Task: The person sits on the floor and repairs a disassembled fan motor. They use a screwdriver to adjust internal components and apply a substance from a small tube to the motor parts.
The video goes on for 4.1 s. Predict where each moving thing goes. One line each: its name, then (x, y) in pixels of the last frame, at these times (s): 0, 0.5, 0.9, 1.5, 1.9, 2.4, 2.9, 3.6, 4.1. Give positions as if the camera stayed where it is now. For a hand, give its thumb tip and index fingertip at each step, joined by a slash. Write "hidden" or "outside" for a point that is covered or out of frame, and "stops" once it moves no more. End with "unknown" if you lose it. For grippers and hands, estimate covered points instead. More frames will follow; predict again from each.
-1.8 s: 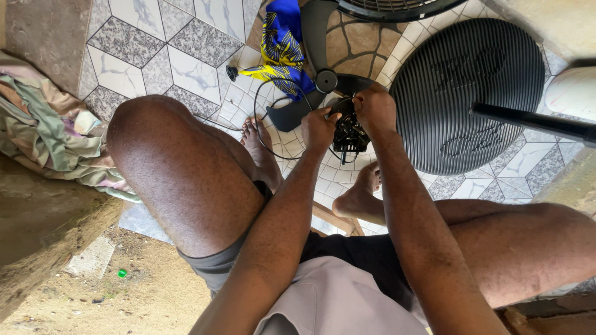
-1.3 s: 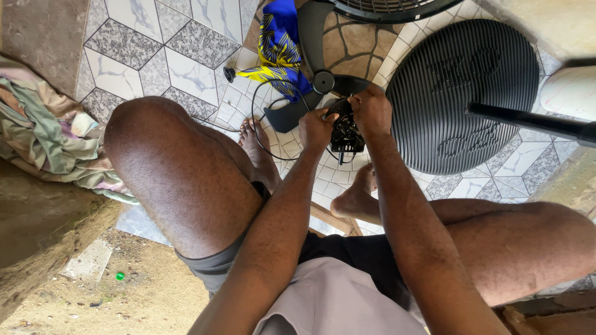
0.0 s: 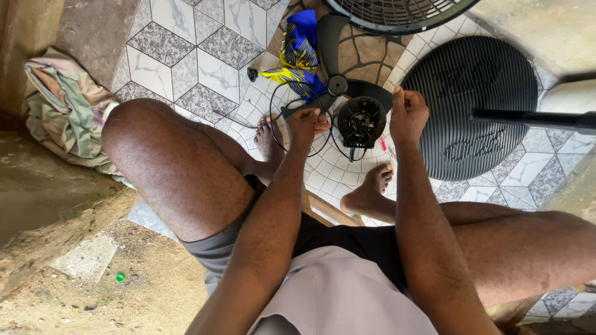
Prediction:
small metal screw: hidden hidden hidden hidden (323, 154) (318, 145) stops
left hand: (316, 111)/(319, 111) (317, 110)/(317, 113) (319, 119)/(318, 117) (321, 144)/(320, 145) (319, 151)/(321, 152) (315, 143)/(318, 146) stops
right hand: (397, 89)/(395, 101) (397, 104)/(394, 114) (390, 117)/(388, 113) (336, 145)/(335, 144) (325, 155)/(324, 154) (318, 148)/(320, 144) (318, 143)/(317, 140) (318, 147)/(320, 143) (321, 150)/(318, 141)

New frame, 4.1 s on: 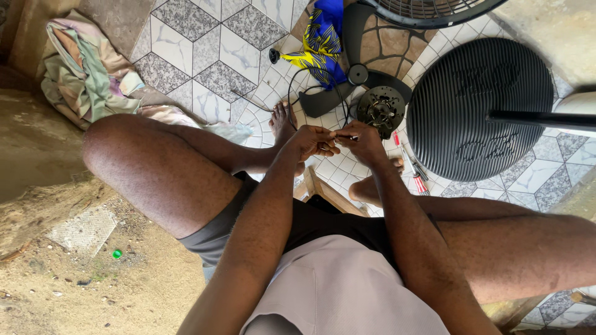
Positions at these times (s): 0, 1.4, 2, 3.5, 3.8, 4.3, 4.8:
left hand: (333, 133)/(334, 138) (334, 69)/(328, 76) (258, 39)/(260, 47) (259, 92)/(256, 86) (249, 104)/(247, 102) (232, 124)/(227, 122) (229, 120)/(230, 119)
right hand: (337, 141)/(335, 132) (331, 83)/(328, 74) (324, 54)/(318, 53) (307, 141)/(306, 143) (302, 136)/(301, 138) (271, 107)/(270, 108) (251, 93)/(248, 94)

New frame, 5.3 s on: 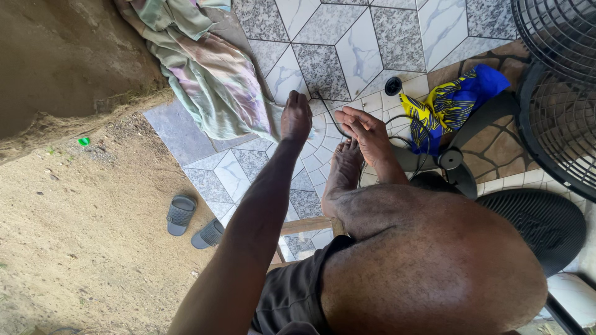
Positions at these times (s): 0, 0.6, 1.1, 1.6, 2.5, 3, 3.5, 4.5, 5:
small metal screw: hidden hidden hidden hidden outside outside outside outside (519, 311)
left hand: (305, 103)/(304, 102) (306, 111)/(306, 106) (341, 113)/(344, 103) (401, 157)/(405, 137) (548, 334)/(538, 322) (541, 331)/(524, 321) (540, 331)/(529, 329) (523, 315)/(518, 309) (486, 237)/(476, 249)
right hand: (350, 118)/(344, 109) (368, 147)/(364, 136) (437, 207)/(423, 183) (509, 274)/(505, 257) outside outside outside outside (524, 311)/(524, 313)

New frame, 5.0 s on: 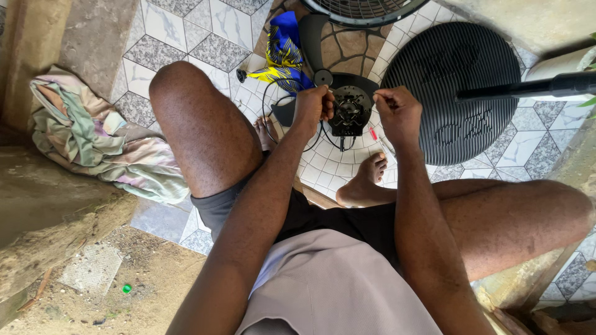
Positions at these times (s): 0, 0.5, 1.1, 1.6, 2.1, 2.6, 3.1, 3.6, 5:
black fan motor: (348, 111) (346, 119) stops
left hand: (325, 87)/(331, 99) (324, 104)/(328, 101) (333, 109)/(326, 104) stops
right hand: (376, 95)/(377, 95) (358, 95)/(358, 92) (353, 90)/(354, 88) (352, 91)/(353, 89) stops

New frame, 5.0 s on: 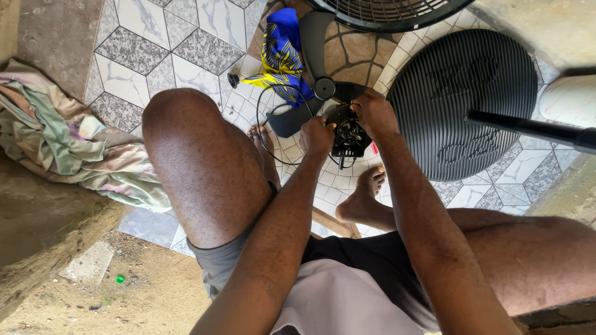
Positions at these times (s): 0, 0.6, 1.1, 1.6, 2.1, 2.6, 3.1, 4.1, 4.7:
black fan motor: (348, 133) (348, 134) (347, 132) (348, 132) (347, 131) (348, 132) (344, 121) stops
left hand: (335, 125)/(325, 120) (335, 125)/(325, 120) (335, 124)/(325, 118) (334, 124)/(325, 118) (334, 124)/(325, 119) (333, 124)/(324, 118) (295, 126)/(299, 127) (276, 127)/(287, 127) (283, 134)/(286, 135)
right hand: (352, 106)/(356, 103) (351, 107)/(355, 101) (350, 107)/(356, 101) (352, 107)/(357, 103) (353, 107)/(355, 102) (353, 106)/(353, 100) (350, 104)/(352, 98) (272, 145)/(278, 141) (286, 152)/(281, 144)

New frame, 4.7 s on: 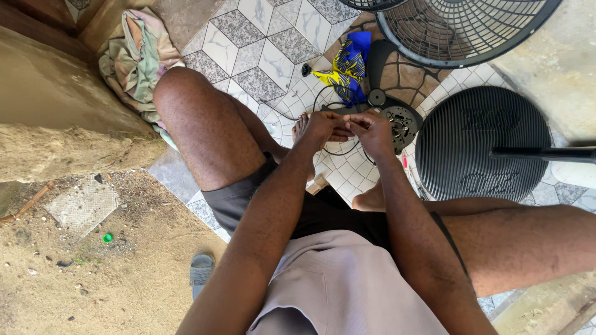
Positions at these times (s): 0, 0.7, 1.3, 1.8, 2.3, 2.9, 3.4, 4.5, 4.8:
left hand: (346, 116)/(345, 121) (342, 124)/(344, 129) (312, 117)/(312, 119) (291, 114)/(288, 114) (283, 113)/(279, 112) (290, 117)/(289, 115) (372, 116)/(367, 114) (378, 126)/(373, 123) (378, 128)/(373, 124)
right hand: (348, 125)/(347, 117) (345, 132)/(346, 123) (354, 139)/(356, 136) (344, 138)/(347, 134) (342, 143)/(344, 141) (345, 150)/(347, 148) (365, 159)/(364, 164) (408, 140)/(412, 142) (408, 142)/(409, 146)

